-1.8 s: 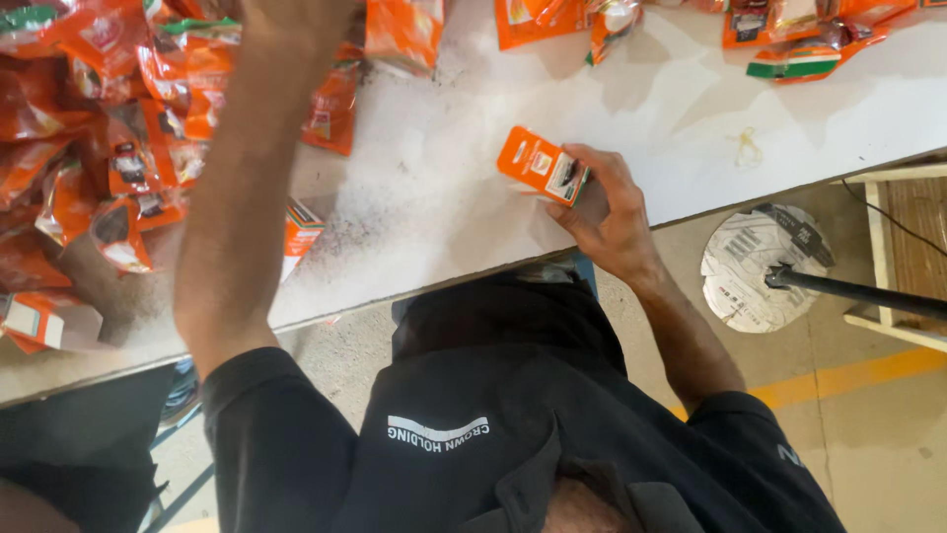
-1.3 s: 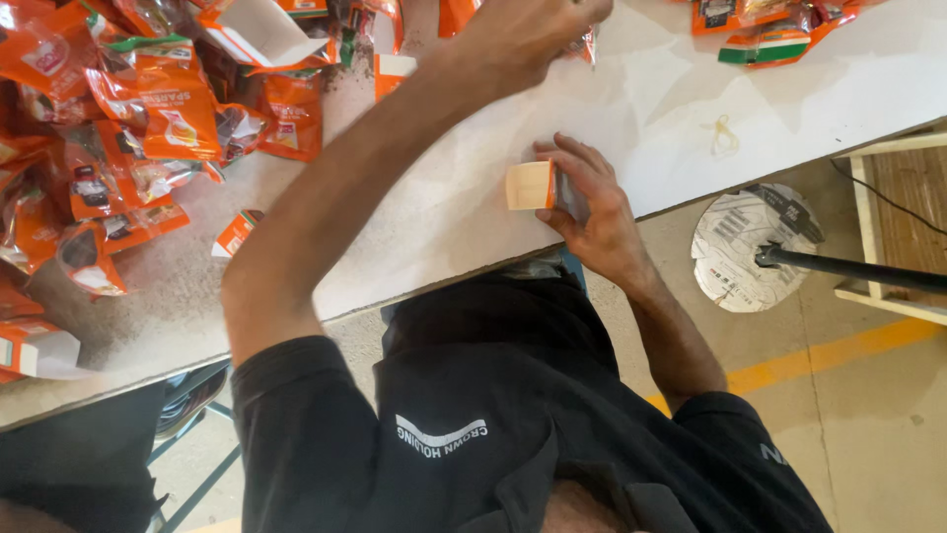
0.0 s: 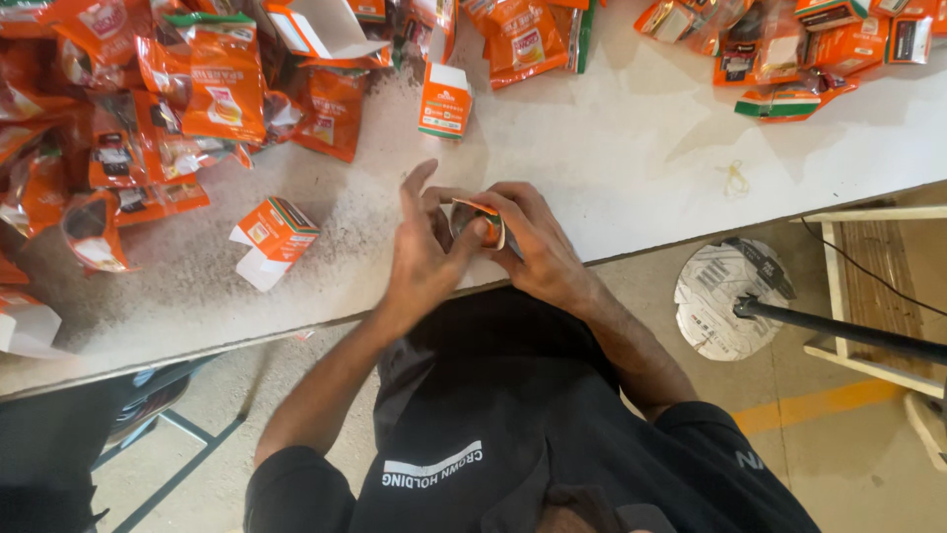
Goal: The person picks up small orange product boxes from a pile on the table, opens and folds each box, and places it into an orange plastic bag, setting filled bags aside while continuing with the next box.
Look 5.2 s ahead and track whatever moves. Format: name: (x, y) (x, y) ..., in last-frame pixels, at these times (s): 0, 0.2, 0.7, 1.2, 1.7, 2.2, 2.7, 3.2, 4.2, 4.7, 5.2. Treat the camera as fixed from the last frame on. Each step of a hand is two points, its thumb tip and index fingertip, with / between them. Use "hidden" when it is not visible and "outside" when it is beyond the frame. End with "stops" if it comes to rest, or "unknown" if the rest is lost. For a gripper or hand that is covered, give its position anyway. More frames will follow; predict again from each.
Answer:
small orange product box: (476, 225) (479, 226) (477, 223) (480, 235) (476, 231) (728, 124) stops
small orange product box: (444, 101) (444, 101) (444, 101) (444, 101) (444, 101) (455, 81) (527, 186) (500, 211) (465, 205) (463, 210) (472, 216)
orange plastic parts pouch: hidden hidden hidden hidden hidden hidden (531, 58) (481, 238) (463, 216) (458, 221) hidden
left hand: (479, 224)/(452, 185) (480, 211)/(465, 211) (459, 217)/(469, 208) (479, 261)/(477, 229) (476, 260)/(482, 236) (475, 135)/(454, 81) (503, 56)/(523, 31) (473, 253)/(471, 240) (462, 209)/(458, 196) (459, 211)/(455, 203) (462, 246)/(463, 222)
right hand: (487, 256)/(482, 195) (487, 254)/(504, 198) (491, 248)/(481, 213) (489, 245)/(503, 204) (491, 246)/(485, 200) (541, 222)/(594, 158) (511, 215)/(547, 163) (492, 241)/(500, 190) (469, 248)/(488, 196) (473, 246)/(466, 213) (477, 236)/(501, 212)

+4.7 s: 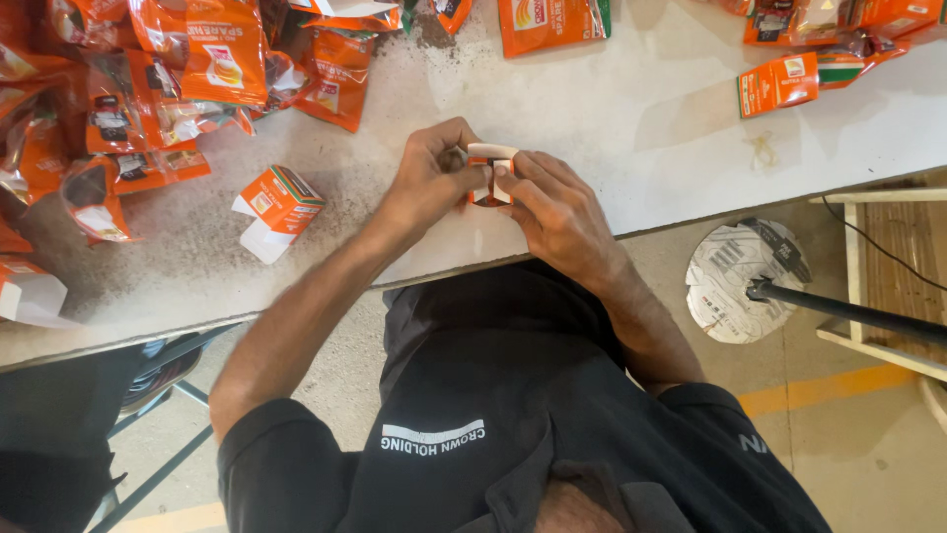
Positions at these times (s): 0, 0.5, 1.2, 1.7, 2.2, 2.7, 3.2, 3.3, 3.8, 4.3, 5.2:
small orange product box: (491, 176) (502, 180) (510, 178) (720, 31) stops
small orange product box: (337, 6) (337, 6) (337, 6) (430, 10) (576, 142) (548, 146) (499, 173) (493, 168) (484, 164) (487, 170) (489, 180)
orange plastic parts pouch: (552, 22) (552, 22) (552, 22) (552, 22) outside (422, 107) (484, 194) (488, 189) (478, 164) (479, 177) hidden
left hand: (491, 173)/(487, 164) (494, 208)/(498, 181) (477, 204)/(486, 176) (457, 50)/(434, 15) (570, 23)/outside (428, 131)/(430, 75) (481, 214)/(491, 194) (486, 207)/(498, 170) (484, 167)/(453, 117) (468, 176)/(480, 160) (479, 208)/(476, 191)
right hand: (504, 209)/(500, 172) (508, 200)/(535, 173) (516, 192)/(528, 127) (494, 188)/(556, 104) (558, 168)/(590, 117) (531, 173)/(564, 129) (491, 211)/(507, 156) (495, 211)/(508, 155) (484, 205)/(510, 147) (491, 207)/(490, 166) (487, 206)/(505, 182)

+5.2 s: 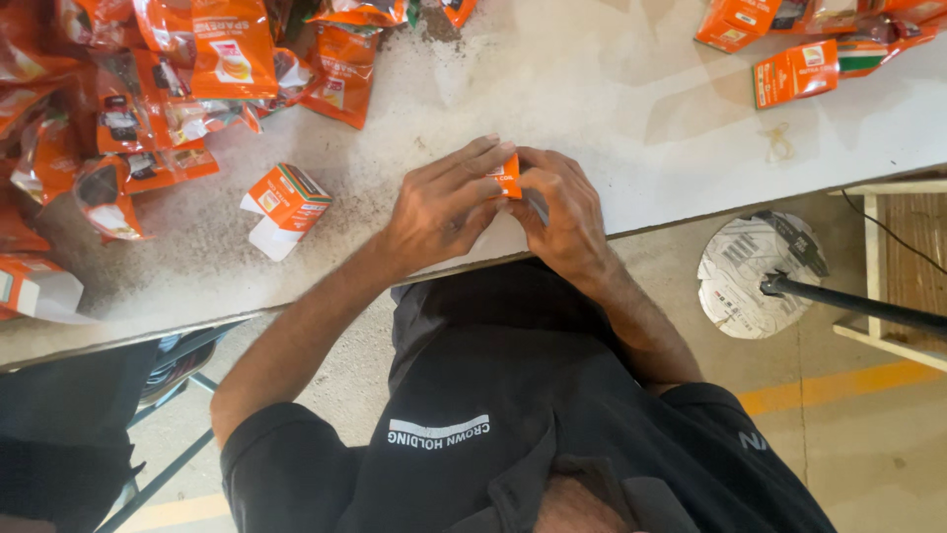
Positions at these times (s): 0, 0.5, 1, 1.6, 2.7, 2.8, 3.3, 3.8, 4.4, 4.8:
small orange product box: (505, 175) (619, 65) (663, 32) stops
small orange product box: hidden hidden hidden (482, 181) (486, 169) (485, 176) (475, 169) (481, 181) (487, 176) (532, 135)
orange plastic parts pouch: hidden hidden hidden (360, 33) (486, 181) (489, 185) (469, 173) hidden hidden hidden
left hand: (493, 203)/(490, 185) (370, 119)/(367, 75) unknown
right hand: (500, 200)/(519, 176) (555, 144)/(599, 94) (508, 209)/(499, 138) (485, 213)/(494, 150) (483, 216)/(494, 157) (484, 217)/(497, 158) (493, 205)/(487, 174) (487, 199)/(496, 163) (486, 194)/(505, 155) (522, 162)/(551, 109)

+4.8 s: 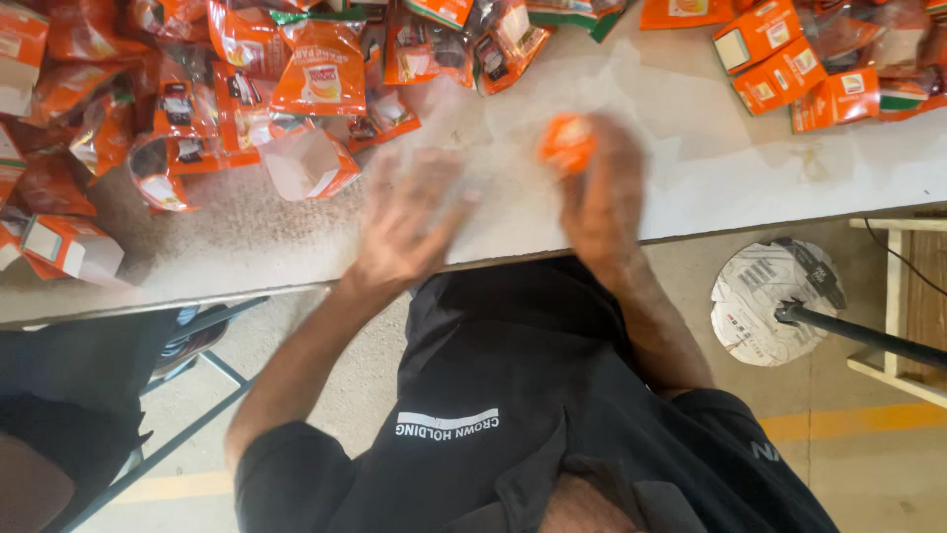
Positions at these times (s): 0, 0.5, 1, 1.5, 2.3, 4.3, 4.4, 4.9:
small orange product box: (567, 144) (714, 66) stops
small orange product box: (311, 163) (488, 223) (567, 169) (545, 173) (531, 176) hidden (872, 96) hidden
open orange box with white flap: hidden hidden hidden hidden (576, 104) (576, 104) (576, 104) (595, 113)
orange plastic parts pouch: hidden hidden (443, 98) (516, 222) (513, 184) hidden hidden hidden
left hand: (449, 218)/(459, 187) (443, 232)/(443, 214) (427, 109)/(440, 81) (512, 244)/(511, 247) (522, 178)/(510, 163) (488, 207)/(493, 190) (506, 217)/(515, 206) (642, 118)/(692, 50)
right hand: (555, 169)/(590, 119) (485, 260)/(501, 162) (532, 210)/(550, 149) (516, 215)/(529, 158) (512, 212)/(548, 159) unknown

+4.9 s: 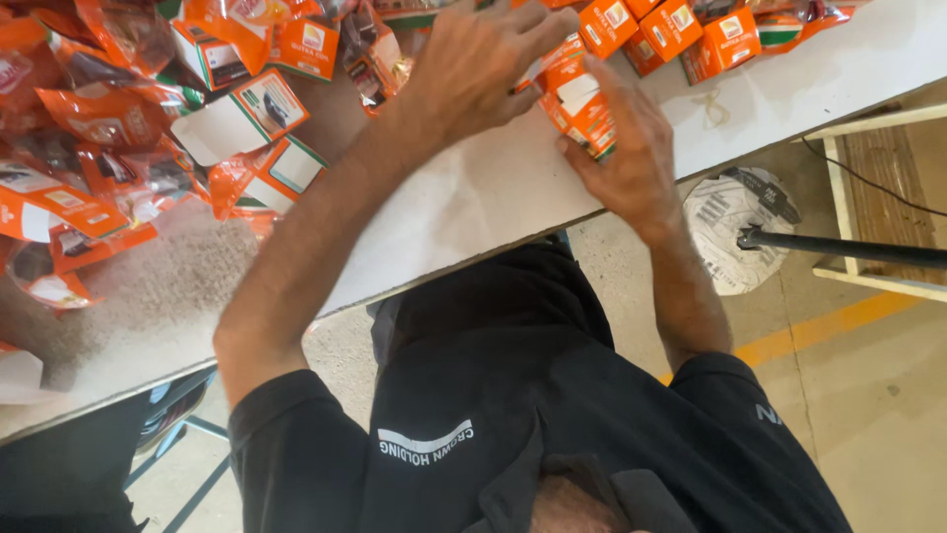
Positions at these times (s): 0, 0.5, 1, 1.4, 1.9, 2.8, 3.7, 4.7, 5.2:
small orange product box: (589, 121) (602, 111) (534, 153) (465, 177) (448, 167) (448, 163) (435, 181) (557, 31) (520, 52)
small orange product box: hidden hidden hidden hidden (405, 81) (405, 81) (405, 81) (405, 81) (460, 131)
small orange product box: (559, 67) (574, 32) hidden hidden hidden hidden hidden hidden hidden
open orange box with white flap: (483, 104) (505, 111) hidden hidden hidden hidden hidden hidden hidden
orange plastic parts pouch: (373, 62) (373, 62) (373, 60) (374, 59) (433, 283) (427, 181) (425, 189) hidden hidden
left hand: (544, 92)/(570, 15) (534, 104)/(595, 6) unknown
right hand: (559, 145)/(589, 56) (586, 136)/(653, 14) (516, 181)/(536, 108) (465, 185)/(489, 110) (468, 177)/(475, 120) (456, 200)/(470, 148) (453, 206)/(450, 177) (531, 96)/(606, 30) (448, 157)/(490, 82)

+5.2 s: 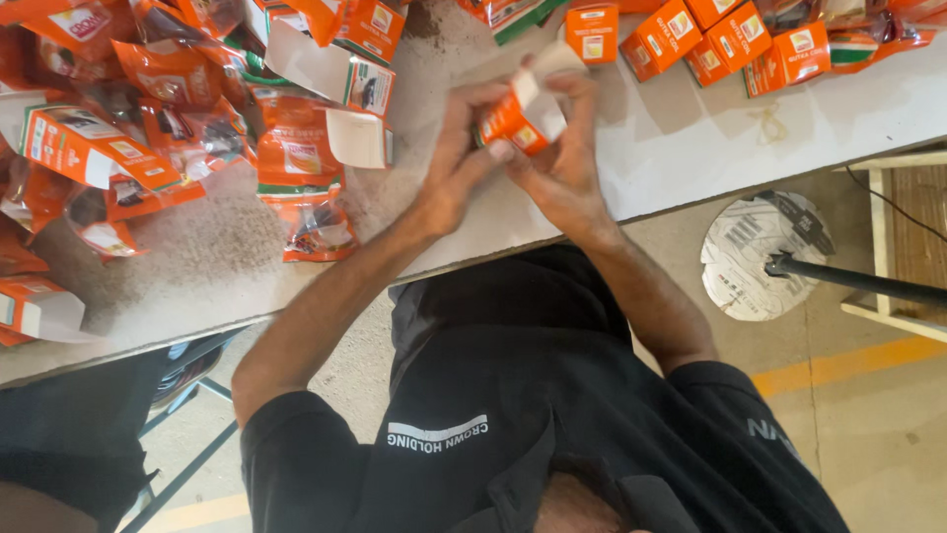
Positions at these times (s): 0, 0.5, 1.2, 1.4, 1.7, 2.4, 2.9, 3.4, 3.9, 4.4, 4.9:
small orange product box: (521, 116) (521, 156) (516, 126) (514, 125) (505, 141) (493, 148) (504, 154) (509, 159) (520, 165) (508, 166) hidden
small orange product box: hidden hidden hidden (427, 77) (427, 77) (427, 77) (427, 77) (465, 59) (489, 54) stops
orange plastic parts pouch: (518, 15) (534, 1) (505, 137) (511, 139) (512, 150) (490, 148) (498, 156) hidden hidden hidden hidden
left hand: (512, 143)/(509, 81) (518, 17)/outside (506, 182)/(528, 164) (519, 168)/(533, 133) (512, 153)/(505, 116) (475, 159)/(483, 101) (489, 131)/(496, 129) (483, 151)/(485, 135) (504, 194)/(504, 169) (503, 200)/(482, 191) (468, 147)/(469, 113)
right hand: (499, 143)/(551, 73) (503, 182)/(524, 122) (523, 173)/(533, 121) (516, 171)/(535, 121) (514, 175)/(538, 122) (515, 185)/(503, 139) (514, 185)/(507, 146) (515, 187)/(509, 155) (513, 189)/(543, 160) (512, 189)/(534, 155) (587, 63)/(641, 3)

